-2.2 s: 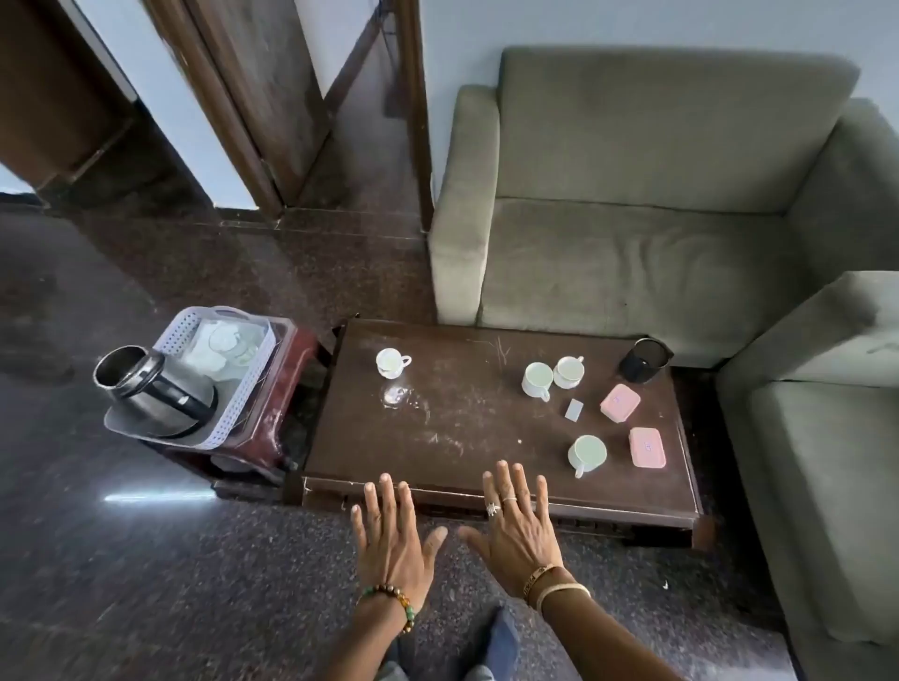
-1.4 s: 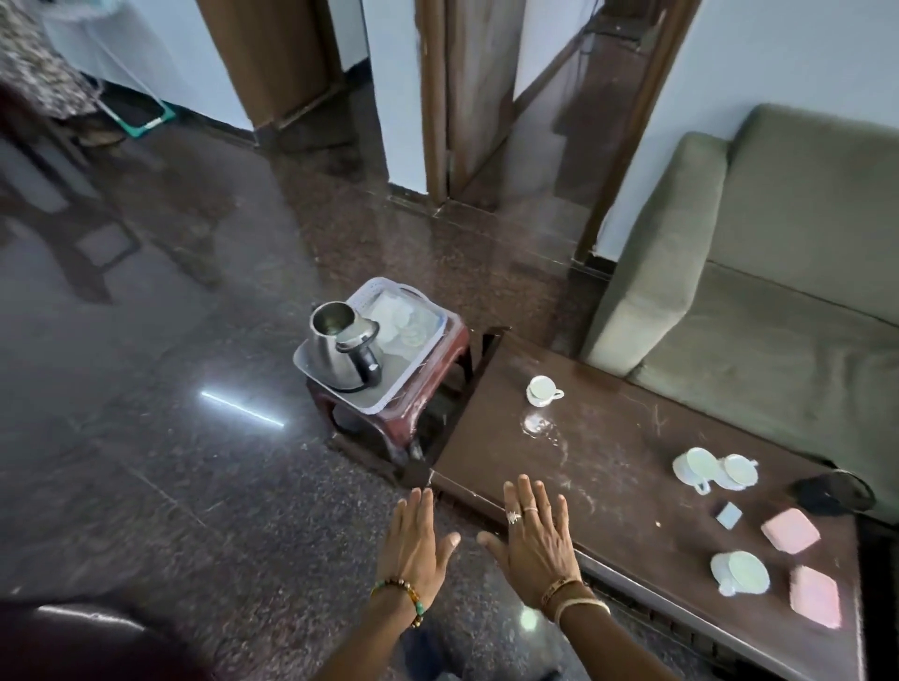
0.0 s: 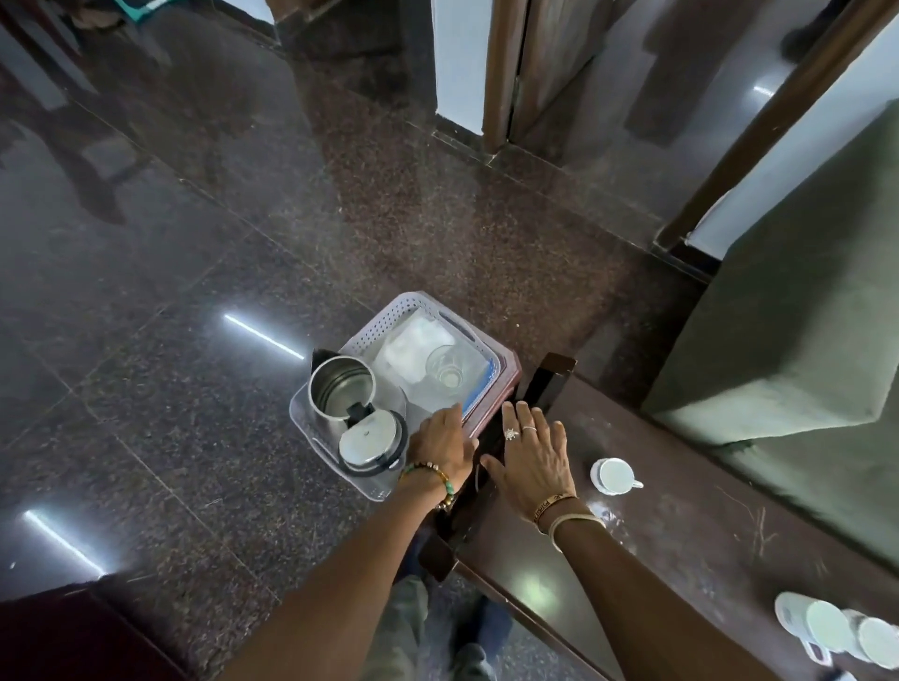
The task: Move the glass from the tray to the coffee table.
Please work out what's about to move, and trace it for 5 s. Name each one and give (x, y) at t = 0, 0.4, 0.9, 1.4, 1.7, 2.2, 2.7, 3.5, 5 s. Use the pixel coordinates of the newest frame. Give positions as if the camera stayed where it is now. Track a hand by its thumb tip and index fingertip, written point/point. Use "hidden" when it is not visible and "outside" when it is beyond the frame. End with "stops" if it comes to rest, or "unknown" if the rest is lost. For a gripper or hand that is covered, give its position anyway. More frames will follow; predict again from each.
clear drinking glass: (447, 368) (447, 368) (447, 368) (449, 367) (454, 365) (484, 396) (605, 484) outside (792, 618)
left hand: (472, 440)/(458, 408) (461, 412)/(451, 395) (444, 400)/(430, 365) (443, 396)/(429, 363) (447, 400)/(437, 356) (468, 428)/(460, 379) (579, 518)/(580, 454) outside (760, 640)/(769, 590)
right hand: (485, 451)/(510, 401) (467, 405)/(487, 363) (447, 397)/(465, 339) (435, 394)/(461, 347) (435, 393)/(468, 342) (457, 435)/(500, 363) (572, 539)/(640, 458) outside (774, 638)/(819, 601)

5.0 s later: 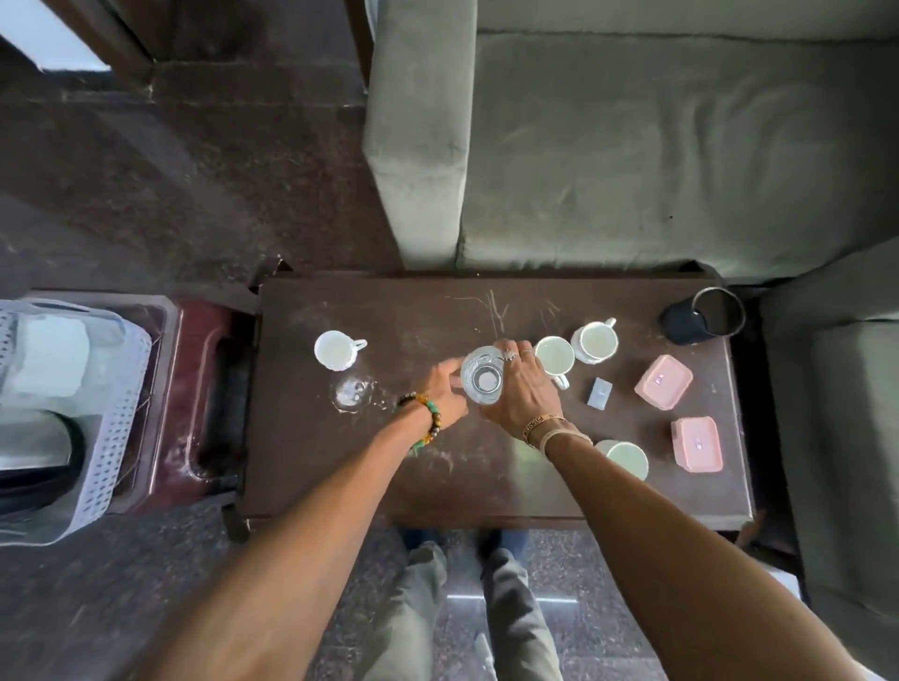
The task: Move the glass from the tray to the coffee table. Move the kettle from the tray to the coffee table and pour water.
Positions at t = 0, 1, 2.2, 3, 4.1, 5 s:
clear drinking glass: (485, 375) (462, 333) stops
left hand: (457, 413)/(464, 364) (444, 369)/(427, 328) outside outside outside outside
right hand: (467, 403)/(497, 346) (453, 373)/(471, 294) outside outside outside outside

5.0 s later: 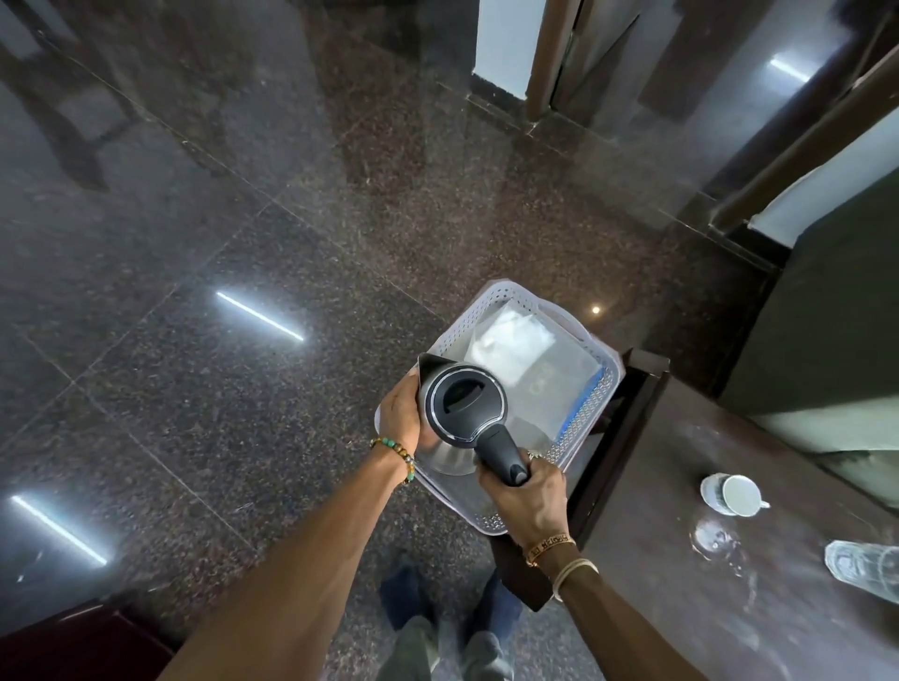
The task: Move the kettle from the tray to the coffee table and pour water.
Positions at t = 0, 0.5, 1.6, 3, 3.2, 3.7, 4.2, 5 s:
steel kettle with black handle and lid: (464, 418) (490, 401) outside outside outside outside outside outside
left hand: (423, 372)/(441, 384) (452, 347)/(467, 368) outside outside outside outside outside outside
right hand: (478, 467)/(506, 487) (538, 484)/(567, 504) outside outside outside outside outside outside

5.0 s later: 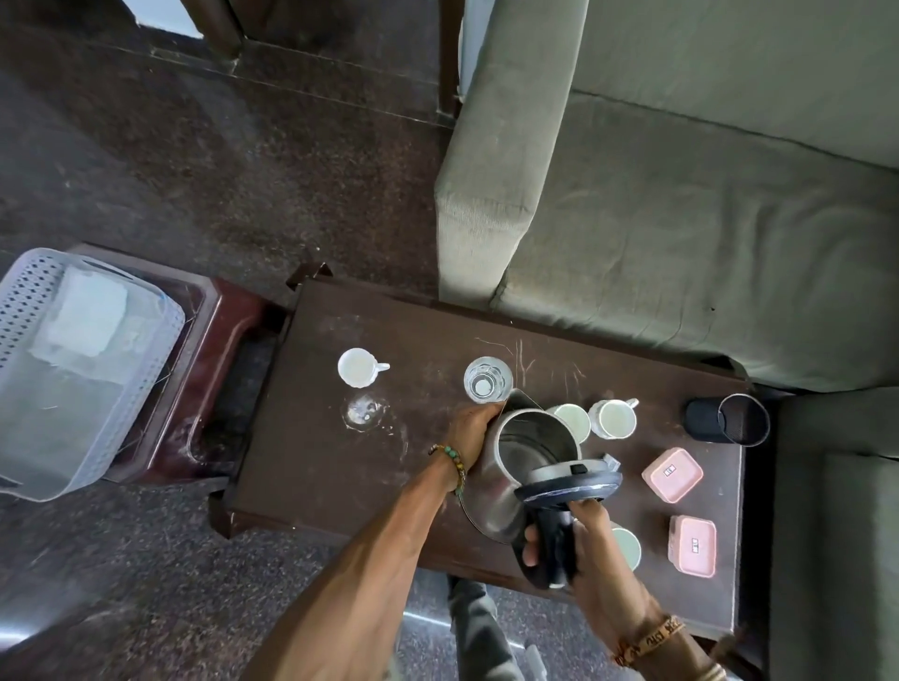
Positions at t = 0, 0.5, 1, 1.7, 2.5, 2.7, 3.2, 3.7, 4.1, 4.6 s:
steel kettle with black handle and lid: (523, 475) (520, 466) (507, 473) (498, 472) (497, 477) (495, 477) (496, 479) (495, 480) (494, 480) (497, 473)
left hand: (504, 404)/(508, 422) (502, 407)/(513, 420) (492, 414)/(502, 434) (493, 414)/(500, 436) (491, 417)/(496, 442) (490, 418)/(496, 441) (486, 418)/(494, 441) (483, 418)/(493, 442) (484, 418)/(492, 446) (484, 406)/(495, 429)
right hand: (568, 487)/(521, 523) (537, 462)/(513, 500) (528, 430)/(504, 485) (521, 407)/(500, 474) (525, 400)/(501, 472) (526, 398)/(500, 472) (529, 396)/(500, 471) (528, 397)/(501, 474) (533, 400)/(504, 472) (536, 442)/(497, 490)

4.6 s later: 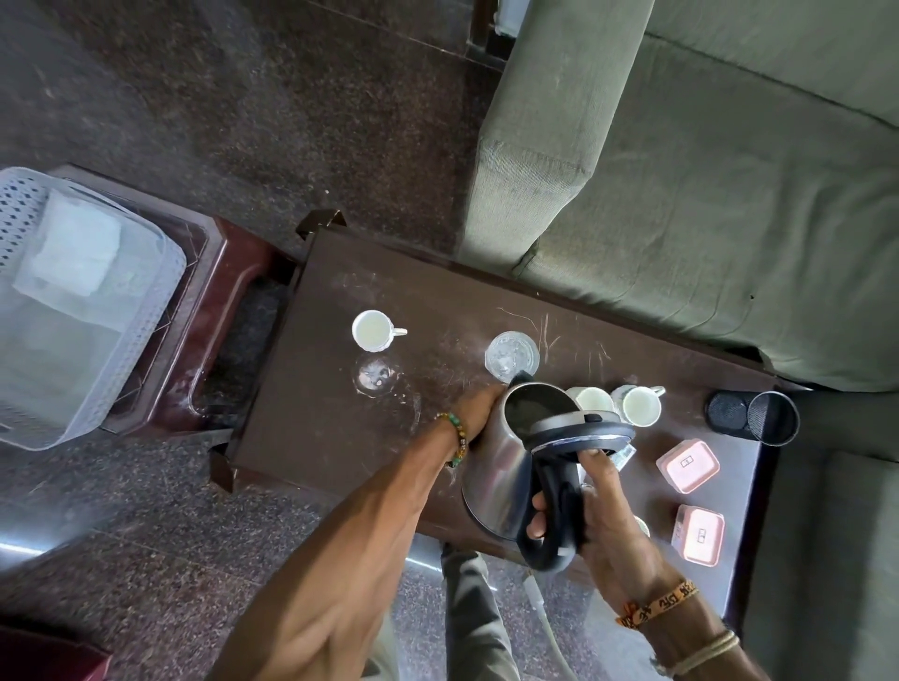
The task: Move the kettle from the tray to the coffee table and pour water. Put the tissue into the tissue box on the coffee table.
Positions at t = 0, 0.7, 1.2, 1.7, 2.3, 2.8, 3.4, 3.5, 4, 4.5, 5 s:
steel kettle with black handle and lid: (525, 463) (474, 440) (314, 420) (68, 388) (21, 317) (70, 342) (72, 340) (66, 342) (61, 354) stops
left hand: (512, 388)/(520, 412) (402, 381)/(435, 389) (115, 405)/(180, 411) outside outside outside outside outside outside outside unknown
right hand: (584, 444)/(527, 483) (431, 544)/(380, 548) outside outside outside outside outside outside outside unknown

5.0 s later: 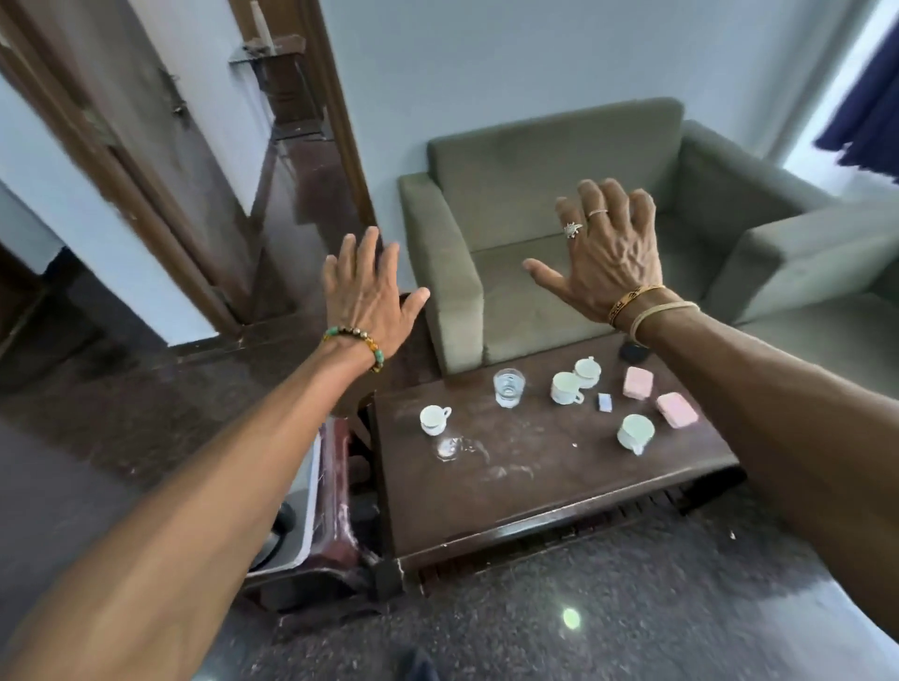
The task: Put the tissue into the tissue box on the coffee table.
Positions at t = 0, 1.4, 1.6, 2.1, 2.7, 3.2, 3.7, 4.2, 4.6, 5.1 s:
left hand: (421, 290)/(388, 245) (561, 318)/(546, 276) (568, 292)/(551, 251) (546, 321)/(531, 283) (407, 300)/(386, 270) (319, 325)/(292, 303) (245, 383)/(219, 365) (259, 418)/(251, 418) (274, 444)/(270, 442) (272, 451)/(267, 453)
right hand: (531, 261)/(571, 203) (687, 327)/(749, 302) (691, 295)/(752, 271) (654, 316)/(700, 292) (490, 281)/(517, 246) (397, 288)/(411, 259) (297, 343)/(306, 314) (289, 404)/(290, 407) (298, 434)/(303, 423) (298, 429)/(294, 425)

